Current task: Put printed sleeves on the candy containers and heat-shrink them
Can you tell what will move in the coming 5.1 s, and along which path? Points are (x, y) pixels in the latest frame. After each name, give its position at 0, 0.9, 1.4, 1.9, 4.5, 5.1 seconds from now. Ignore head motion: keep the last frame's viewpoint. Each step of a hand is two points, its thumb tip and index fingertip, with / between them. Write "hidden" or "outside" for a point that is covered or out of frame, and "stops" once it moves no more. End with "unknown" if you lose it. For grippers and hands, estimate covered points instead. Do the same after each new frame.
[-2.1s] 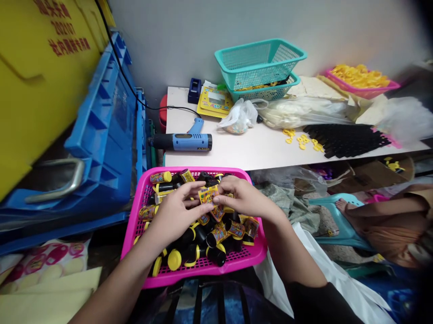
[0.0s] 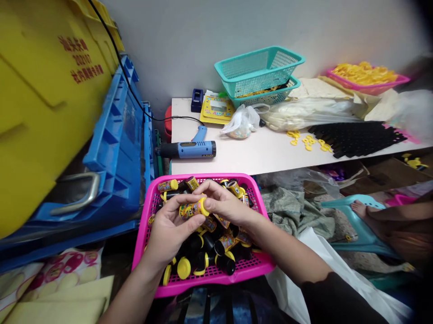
yellow printed sleeve: hidden hidden (208, 209) (188, 201) (192, 225) (194, 211)
black candy container with yellow lid: hidden hidden hidden hidden (200, 221) (198, 210)
left hand: (205, 212)/(199, 198) (192, 205)/(194, 203) (208, 205)/(199, 188) (186, 200)/(180, 199) unknown
right hand: (200, 206)/(195, 196) (205, 208)/(206, 207) (223, 192)/(213, 188) (209, 180)/(210, 187) (211, 207)/(193, 207) (207, 201)/(195, 198)

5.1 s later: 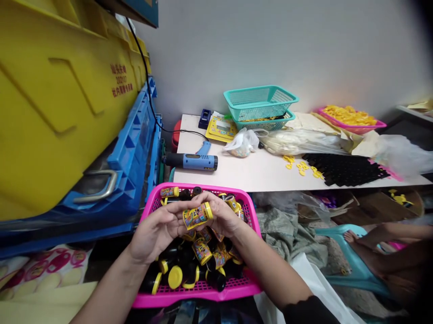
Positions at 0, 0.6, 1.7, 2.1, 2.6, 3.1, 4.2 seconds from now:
yellow printed sleeve: hidden hidden (216, 214) (216, 214) (210, 203) (179, 193) (186, 207)
left hand: (187, 212)/(198, 204) (203, 221)/(199, 207) (183, 224)/(190, 220) (207, 215)/(206, 205) (207, 201)/(200, 192) (178, 187)/(171, 183) (196, 210)/(192, 199)
right hand: (209, 207)/(196, 205) (199, 217)/(188, 200) (217, 233)/(218, 227) (220, 217)/(208, 201) (206, 214)/(204, 185) (193, 216)/(196, 210) (198, 217)/(201, 202)

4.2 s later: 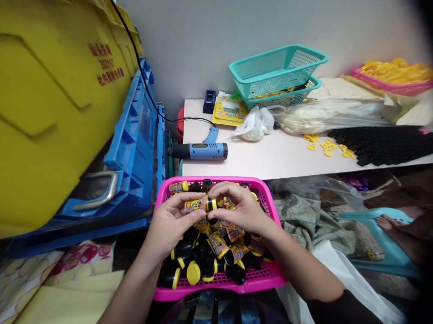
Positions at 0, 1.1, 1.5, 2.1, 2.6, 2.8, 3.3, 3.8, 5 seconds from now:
yellow printed sleeve: (196, 206) (157, 205) (166, 201) stops
black candy container with yellow lid: (206, 205) (161, 203) (168, 200) stops
yellow printed sleeve: hidden hidden (193, 219) (203, 219) hidden hidden hidden hidden hidden
yellow printed sleeve: hidden hidden hidden hidden (231, 209) (240, 218) (207, 198) (190, 199) (201, 213)
left hand: (207, 209)/(202, 196) (167, 202)/(164, 195) (166, 204)/(168, 190) (198, 215)/(199, 210) (216, 224)/(219, 220) (229, 228)/(231, 224) (207, 207)/(198, 191) (188, 197)/(184, 192) (199, 208)/(201, 201)
right hand: (209, 217)/(212, 199) (191, 202)/(200, 202) (205, 223)/(195, 226) (227, 198)/(224, 198) (233, 208)/(234, 212) (240, 222)/(246, 226) (210, 202)/(208, 186) (221, 193)/(215, 185) (214, 212)/(215, 201)

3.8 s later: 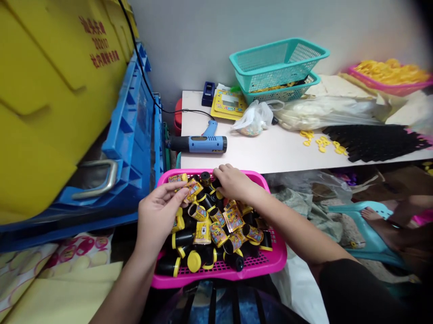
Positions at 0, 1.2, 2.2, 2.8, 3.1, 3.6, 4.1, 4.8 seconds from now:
yellow printed sleeve: (192, 190) (203, 203) (189, 215) hidden hidden hidden hidden hidden
black candy container with yellow lid: hidden (217, 196) (193, 214) hidden hidden hidden hidden hidden
yellow printed sleeve: hidden hidden hidden (233, 207) (235, 205) (220, 212) (178, 195) (189, 198)
left hand: (190, 188)/(185, 183) (203, 198)/(203, 192) (202, 215)/(201, 203) (191, 211)/(199, 206) (211, 218)/(212, 208) (221, 217)/(214, 198) (169, 189)/(167, 188) (182, 191)/(183, 190)
right hand: (220, 186)/(214, 178) (217, 202)/(217, 192) (216, 192)/(213, 186) (235, 218)/(237, 213) (234, 218)/(234, 210) (222, 224)/(218, 200) (191, 180)/(182, 179) (223, 194)/(221, 173)

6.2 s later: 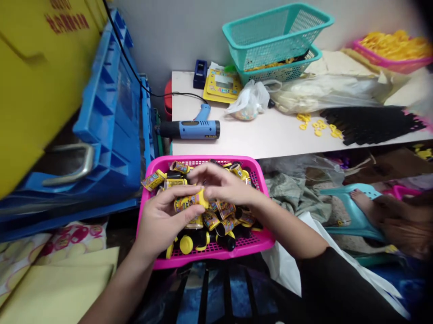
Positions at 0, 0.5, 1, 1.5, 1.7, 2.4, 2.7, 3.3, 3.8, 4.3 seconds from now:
yellow printed sleeve: hidden (224, 192) (209, 196) (168, 175) (165, 174) (173, 185) (172, 183) (180, 188) (182, 194) hidden
black candy container with yellow lid: hidden hidden hidden hidden hidden (200, 171) (196, 178) (189, 186) (186, 194) hidden
left hand: (200, 203)/(196, 188) (192, 213)/(197, 202) (210, 199)/(207, 181) (164, 173)/(155, 168) (167, 173)/(158, 165) (168, 178)/(165, 173) (169, 178)/(168, 174) (192, 193)/(187, 178) (191, 196)/(196, 187) (206, 211)/(214, 205)
right hand: (209, 185)/(198, 176) (226, 200)/(228, 199) (213, 203)/(213, 196) (196, 190)/(194, 177) (199, 192)/(193, 177) (195, 186)/(196, 163) (194, 195)/(197, 172) (198, 187)/(188, 171) (213, 182)/(209, 183) (229, 196)/(224, 194)

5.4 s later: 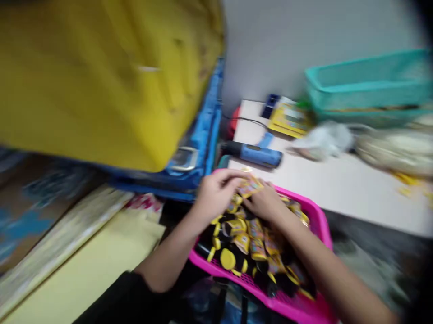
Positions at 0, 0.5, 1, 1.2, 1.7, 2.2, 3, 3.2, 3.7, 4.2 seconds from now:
yellow printed sleeve: (249, 185) (246, 191) (243, 198) (252, 204) (257, 206) (256, 207) hidden hidden hidden hidden
black candy container with yellow lid: hidden hidden (278, 197) (305, 196) (273, 204) (262, 208) hidden hidden hidden hidden
yellow printed sleeve: hidden hidden hidden hidden hidden hidden (277, 214) (277, 214) (281, 220) (292, 214)

